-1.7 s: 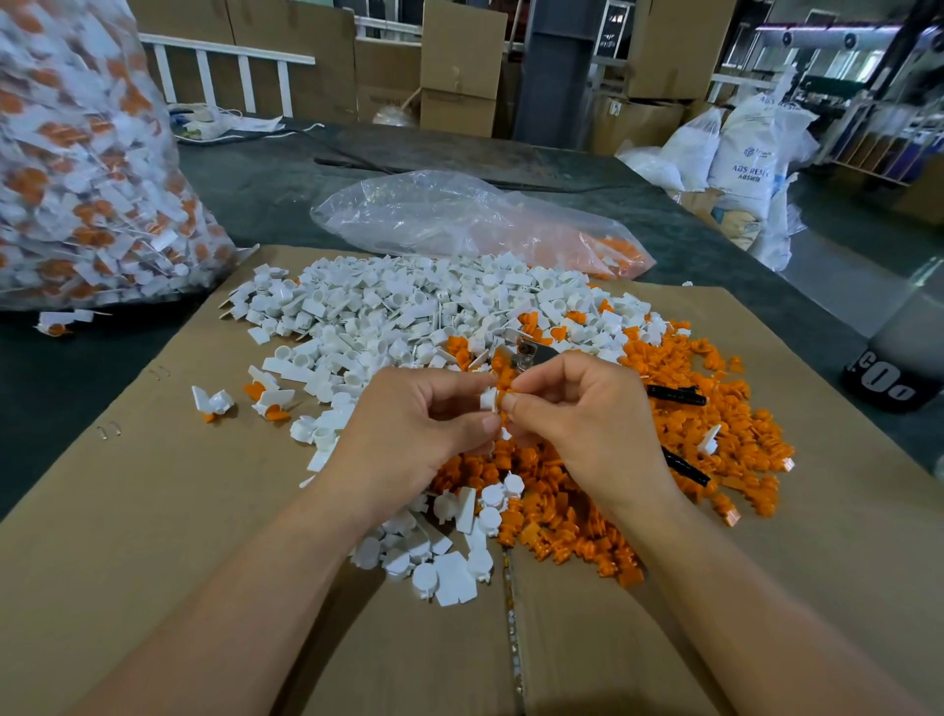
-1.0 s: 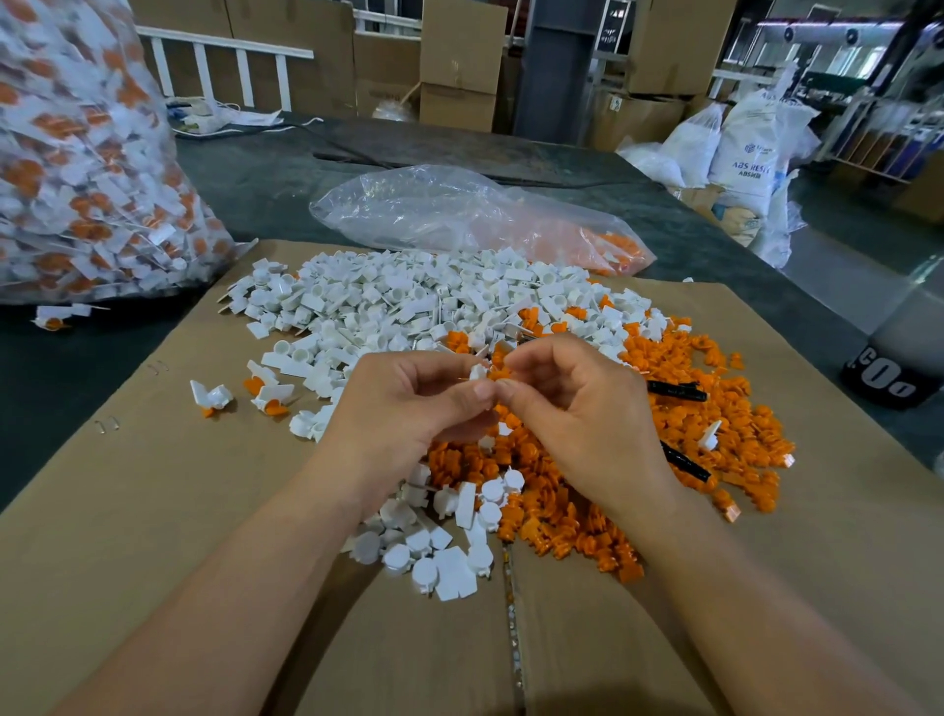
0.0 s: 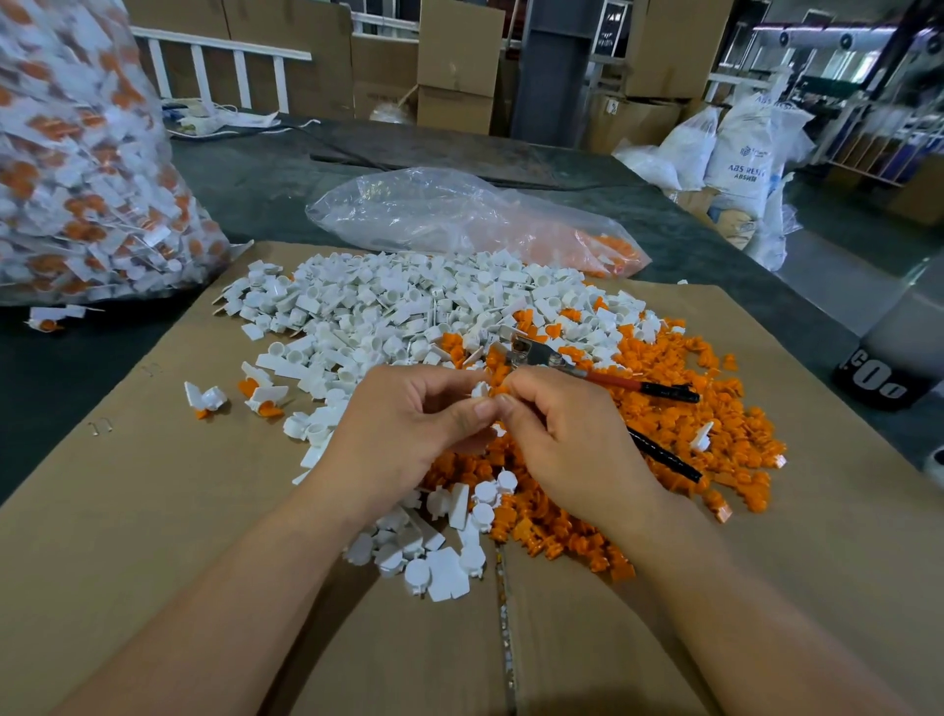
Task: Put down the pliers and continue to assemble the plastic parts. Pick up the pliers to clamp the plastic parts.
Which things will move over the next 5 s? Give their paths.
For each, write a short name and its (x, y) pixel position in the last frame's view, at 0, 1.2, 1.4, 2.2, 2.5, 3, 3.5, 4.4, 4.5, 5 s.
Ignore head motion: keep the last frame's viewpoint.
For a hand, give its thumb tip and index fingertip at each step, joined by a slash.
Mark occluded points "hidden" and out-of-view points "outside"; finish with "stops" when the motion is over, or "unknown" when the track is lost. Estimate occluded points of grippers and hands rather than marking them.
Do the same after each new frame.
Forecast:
white plastic part: (481, 390) (462, 389) (466, 387) (452, 382) (457, 386) (455, 380) (456, 383) (451, 369) stops
orange plastic part: (493, 393) (480, 402) (482, 398) (473, 397) (478, 399) (475, 396) (475, 399) (473, 382) stops
left hand: (500, 408)/(514, 388) (473, 413)/(497, 410) (474, 411)/(490, 391) (473, 412)/(466, 394) (473, 414)/(468, 403) (480, 409)/(464, 399) (470, 411)/(473, 405) (472, 387)/(472, 386) (472, 386)/(472, 385) (466, 389)/(463, 381)
right hand: (488, 393)/(509, 425) (476, 409)/(466, 373) (478, 407)/(470, 373) (466, 415)/(472, 356) (464, 416)/(465, 359) (468, 414)/(463, 371) (468, 408)/(458, 366) (474, 404)/(477, 343) (473, 404)/(475, 351) (554, 423)/(579, 334)

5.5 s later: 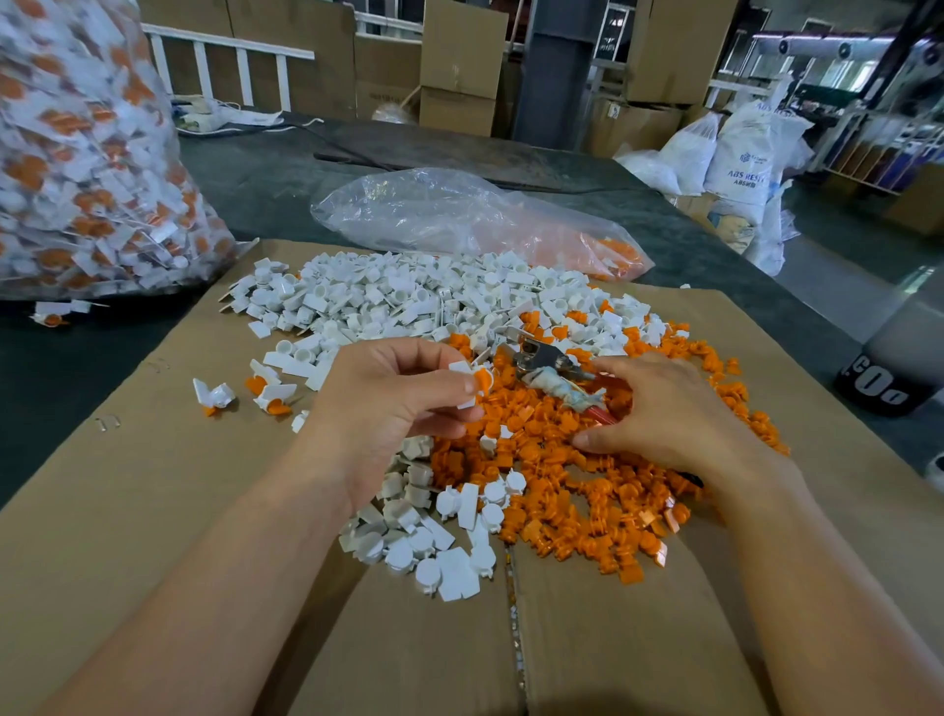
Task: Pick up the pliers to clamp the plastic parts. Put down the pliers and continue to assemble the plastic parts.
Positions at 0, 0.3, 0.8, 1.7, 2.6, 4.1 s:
pliers with red and black handles: (578, 384) (592, 353) (576, 328) (523, 367) (507, 375) (555, 377)
white plastic part: (460, 368) (452, 359) (435, 340) (433, 333) (420, 342) (230, 368)
orange plastic part: (484, 379) (475, 367) (458, 338) (454, 328) (439, 340) (244, 378)
left hand: (479, 388)/(475, 381) (471, 377)/(464, 367) (458, 348)/(451, 343) (456, 339)/(448, 341) (440, 349)/(436, 349) (415, 351)/(424, 357)
right hand: (563, 433)/(585, 345) (615, 394)/(606, 324) (568, 360)/(578, 319) (526, 394)/(527, 363) (520, 408)/(513, 385) (538, 410)/(574, 352)

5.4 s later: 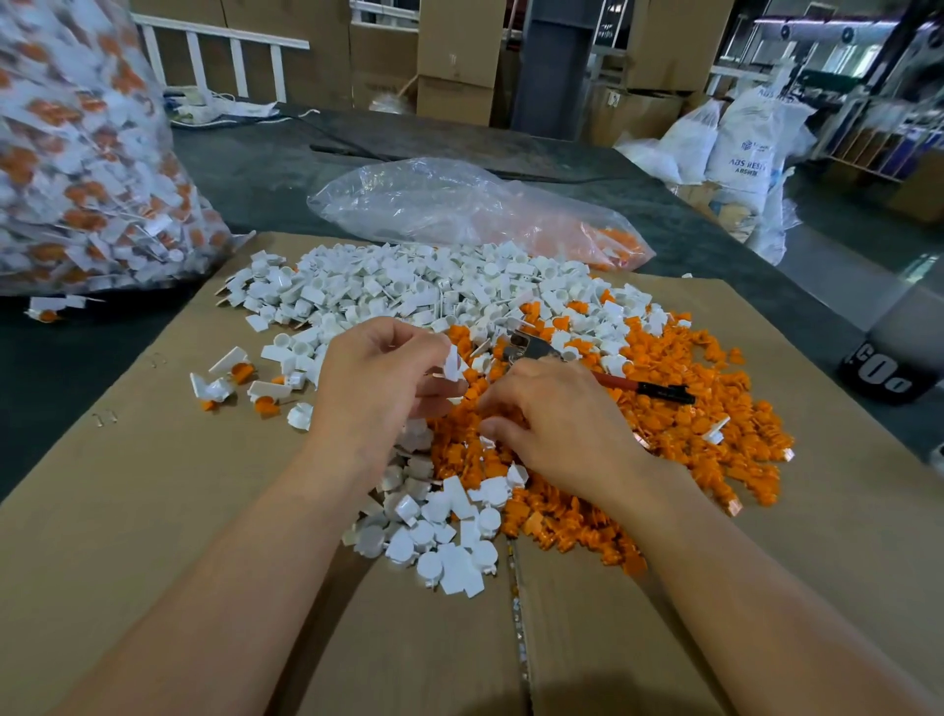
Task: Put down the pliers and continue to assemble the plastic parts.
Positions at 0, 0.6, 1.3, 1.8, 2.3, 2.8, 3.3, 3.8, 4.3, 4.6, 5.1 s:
white plastic part: (451, 363) (454, 358) (475, 368) (472, 371) (473, 383) (478, 362) (482, 366) (494, 380) (486, 372) (474, 362) (478, 371)
orange plastic part: hidden hidden (513, 362) (504, 364) (495, 375) (497, 367) (498, 372) (509, 386) (503, 381) (493, 379) (496, 384)
left hand: (447, 340)/(446, 350) (464, 380)/(469, 349) (468, 376)/(473, 356) (460, 379)/(479, 331) (478, 376)/(472, 382) (491, 373)/(481, 374) (491, 384)/(484, 377) (503, 389)/(503, 396) (490, 372)/(494, 382) (479, 378)/(486, 380) (483, 399)/(491, 395)
right hand: (465, 410)/(464, 390) (518, 364)/(494, 345) (506, 368)/(499, 338) (502, 365)/(498, 358) (491, 370)/(489, 361) (495, 368)/(501, 368) (497, 375)/(496, 381) (505, 390)/(515, 409) (495, 388)/(504, 402) (478, 394)/(475, 344) (486, 397)/(492, 332)

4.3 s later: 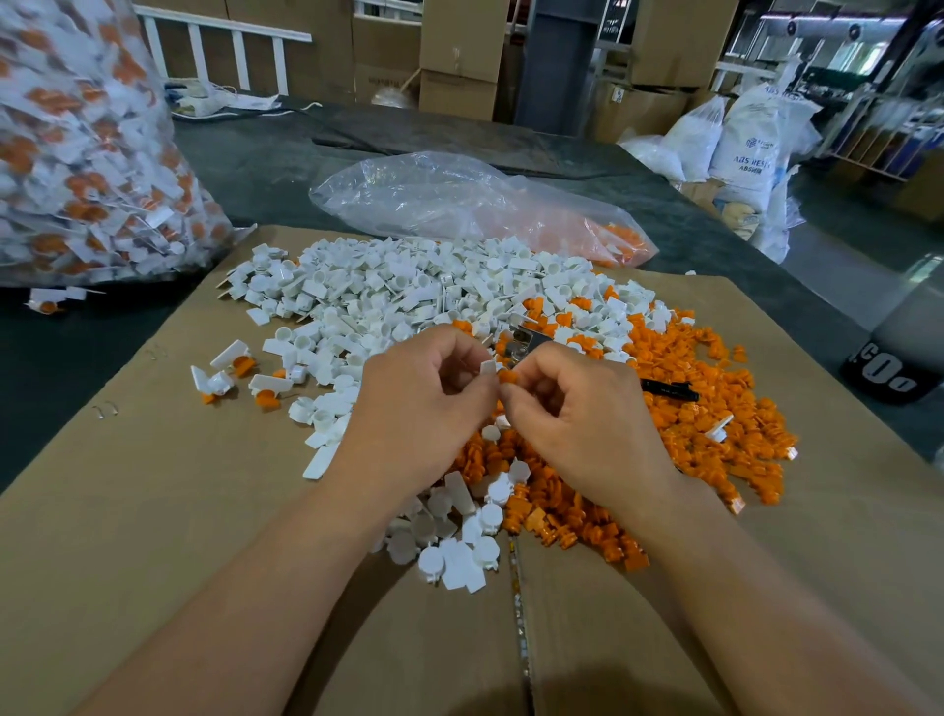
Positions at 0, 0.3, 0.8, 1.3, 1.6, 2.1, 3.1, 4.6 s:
left hand: (492, 367)/(497, 378) (482, 374)/(488, 375) (485, 395)/(494, 391) (493, 398)/(490, 396) (494, 394)/(489, 394) (494, 400)/(486, 395) (485, 401)/(481, 397) (494, 395)/(490, 399)
right hand: (497, 384)/(507, 398) (481, 389)/(477, 339) (489, 393)/(495, 327) (489, 395)/(489, 336) (486, 402)/(489, 333) (486, 407)/(484, 360) (480, 402)/(480, 342) (481, 406)/(490, 366)

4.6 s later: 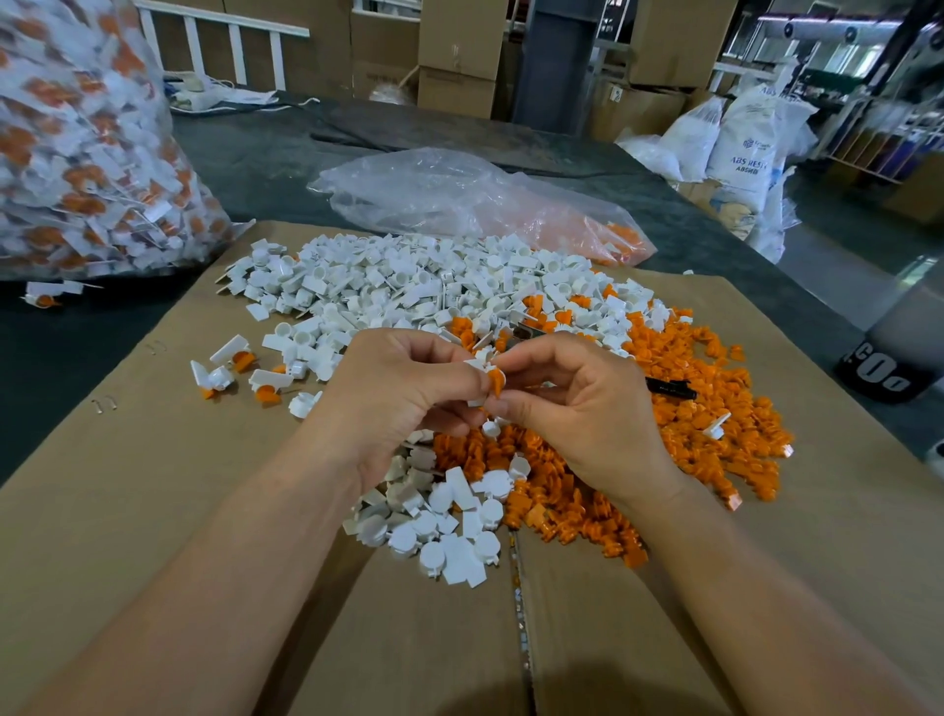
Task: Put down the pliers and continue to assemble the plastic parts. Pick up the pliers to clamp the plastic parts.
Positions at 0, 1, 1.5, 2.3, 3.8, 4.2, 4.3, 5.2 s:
pliers with red and black handles: (665, 388) (665, 388) (665, 388) (576, 366) (531, 339) (529, 342) (528, 342) (553, 336)
white plastic part: (476, 365) (477, 372) (458, 348) (453, 346) (435, 304) (436, 306) (437, 308) (351, 289)
orange plastic part: (496, 379) (494, 387) (476, 357) (472, 355) (460, 301) (459, 302) (458, 304) (333, 283)
left hand: (495, 392)/(492, 395) (484, 398)/(485, 396) (470, 368)/(464, 367) (468, 365)/(462, 359) (463, 310)/(453, 308) (460, 312)/(453, 310) (460, 313)/(451, 312) (357, 286)/(371, 296)
right hand: (483, 402)/(492, 362) (485, 394)/(482, 339) (570, 409)/(598, 333) (583, 398)/(599, 337) (535, 376)/(532, 343) (528, 386)/(539, 382) (533, 388)/(539, 378) (532, 371)/(560, 338)

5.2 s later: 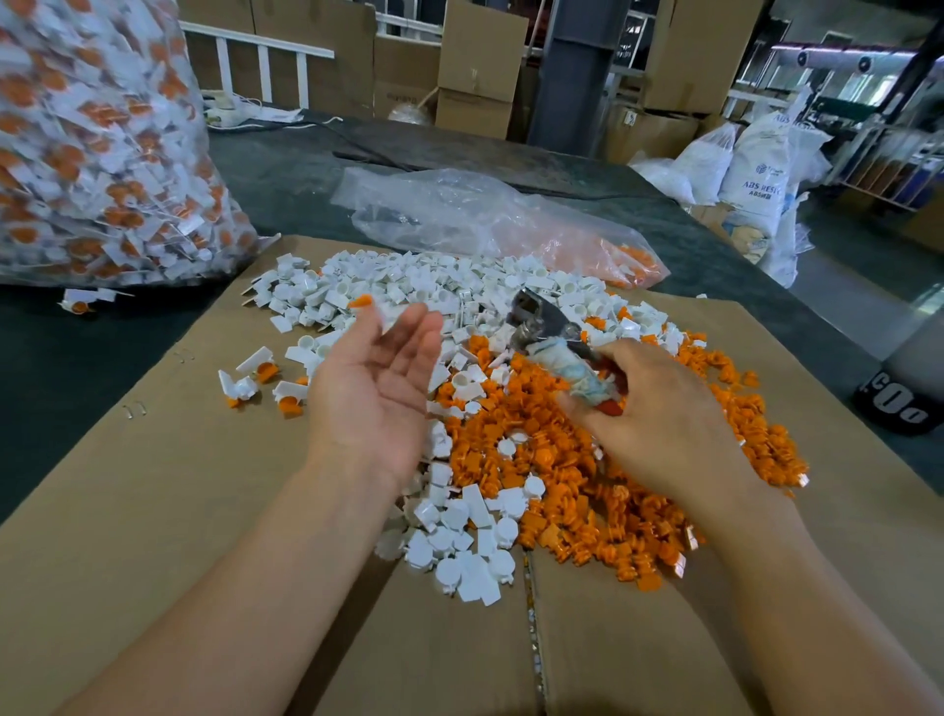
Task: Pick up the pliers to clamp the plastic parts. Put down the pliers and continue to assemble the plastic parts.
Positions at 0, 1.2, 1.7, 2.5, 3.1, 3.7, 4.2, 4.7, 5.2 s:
pliers with red and black handles: (572, 359) (580, 388) (554, 363) stops
white plastic part: hidden hidden hidden (494, 379) (501, 385) (508, 395) (515, 402) (520, 405) (525, 383)
left hand: (383, 304)/(397, 315) (455, 414)/(456, 397) (481, 373)/(474, 373) (487, 370)/(508, 358) (496, 374)/(516, 365) (506, 401)/(525, 376) (515, 417)/(526, 392) (519, 412)/(532, 391) (540, 402)/(551, 361)
right hand: (549, 391)/(576, 359) (556, 424)/(593, 355) (538, 419)/(542, 415) (524, 451)/(516, 442) (523, 426)/(519, 401) (536, 385)/(528, 356) (529, 393)/(556, 381) (531, 396)/(555, 399) (522, 392)/(548, 380)

